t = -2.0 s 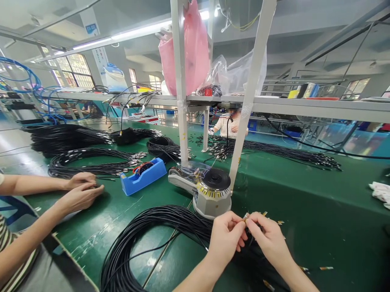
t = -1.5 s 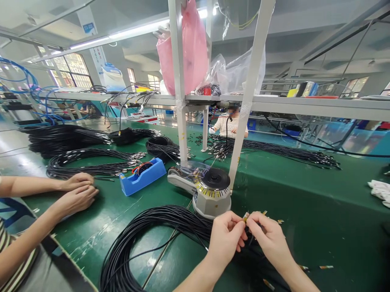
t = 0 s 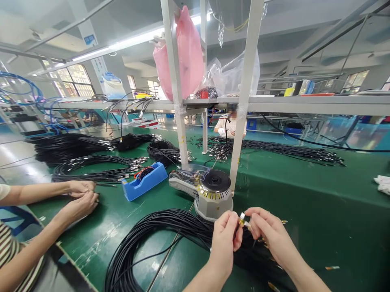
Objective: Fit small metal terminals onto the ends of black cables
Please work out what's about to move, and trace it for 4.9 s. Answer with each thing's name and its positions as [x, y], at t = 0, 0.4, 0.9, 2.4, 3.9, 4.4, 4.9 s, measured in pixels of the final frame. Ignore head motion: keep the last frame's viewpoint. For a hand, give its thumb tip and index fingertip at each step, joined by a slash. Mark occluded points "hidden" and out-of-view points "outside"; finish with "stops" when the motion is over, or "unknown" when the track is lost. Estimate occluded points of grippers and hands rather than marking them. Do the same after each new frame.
looped bundle of black cables: [171, 219] [171, 219] [171, 219] [178, 222] [177, 222] [165, 221] [161, 220]
left hand: [237, 213]/[237, 227] [247, 222]/[241, 224] [246, 221]/[244, 229] [257, 274]/[251, 223] [243, 279]/[250, 245] outside outside
right hand: [252, 214]/[246, 216] [249, 217]/[247, 223] [248, 217]/[247, 227] [307, 252]/[300, 253] outside outside [278, 250]/[280, 253]

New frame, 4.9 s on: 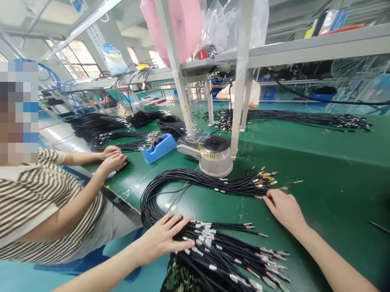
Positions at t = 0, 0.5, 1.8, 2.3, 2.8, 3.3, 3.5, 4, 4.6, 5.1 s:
black cable with metal terminal: hidden hidden [252, 210] [235, 176] [222, 167] [215, 165] [220, 167] [228, 172] stops
small piece of yellow tape: hidden hidden hidden hidden [218, 155] [221, 153] [225, 155] [229, 163] [230, 164] [228, 172]
right hand: [267, 195]/[269, 198] [270, 201]/[270, 202] [271, 198]/[268, 200] [276, 186]/[275, 186] [219, 153]/[219, 159] [220, 152]/[222, 159] [223, 162]/[224, 158] [226, 173]/[228, 166] [227, 175]/[228, 166] [230, 171]/[232, 181]

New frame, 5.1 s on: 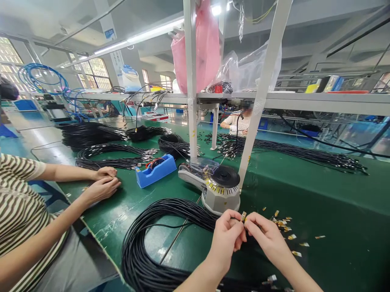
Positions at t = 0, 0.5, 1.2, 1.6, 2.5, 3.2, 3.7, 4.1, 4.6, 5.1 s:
black cable with metal terminal: [243, 219] [244, 221] [246, 221] [235, 213] hidden hidden hidden hidden hidden hidden
black cable with metal terminal: hidden hidden hidden hidden [252, 219] [251, 224] [252, 227] [253, 228] hidden hidden
left hand: [243, 221]/[241, 220] [246, 222]/[245, 224] [247, 222]/[245, 226] [235, 211]/[233, 219] [254, 220]/[249, 225] [252, 229]/[247, 229] [252, 228]/[253, 238] [252, 228]/[251, 238] [253, 251]/[252, 253] [237, 235]/[238, 237]
right hand: [247, 219]/[251, 233] [247, 220]/[251, 236] [247, 221]/[252, 236] [247, 218]/[248, 227] [258, 232]/[257, 231] [256, 222]/[255, 231] [255, 224]/[252, 232] [255, 228]/[249, 220] [255, 230]/[256, 238] [224, 190]/[225, 200]

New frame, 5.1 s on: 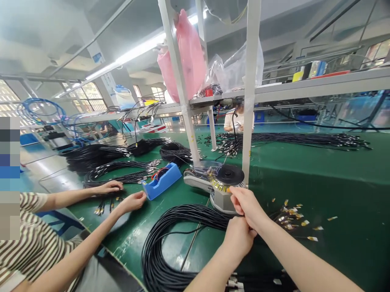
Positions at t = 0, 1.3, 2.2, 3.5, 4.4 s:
black cable with metal terminal: hidden hidden [285, 253] [277, 232] [270, 231]
left hand: [251, 229]/[252, 231] outside/[221, 267] [285, 263]/[280, 259] [278, 238]/[277, 238] [268, 226]/[267, 236]
right hand: [230, 187]/[232, 197] outside/[236, 256] [319, 260]/[306, 246] [280, 232]/[289, 251] [273, 232]/[277, 247]

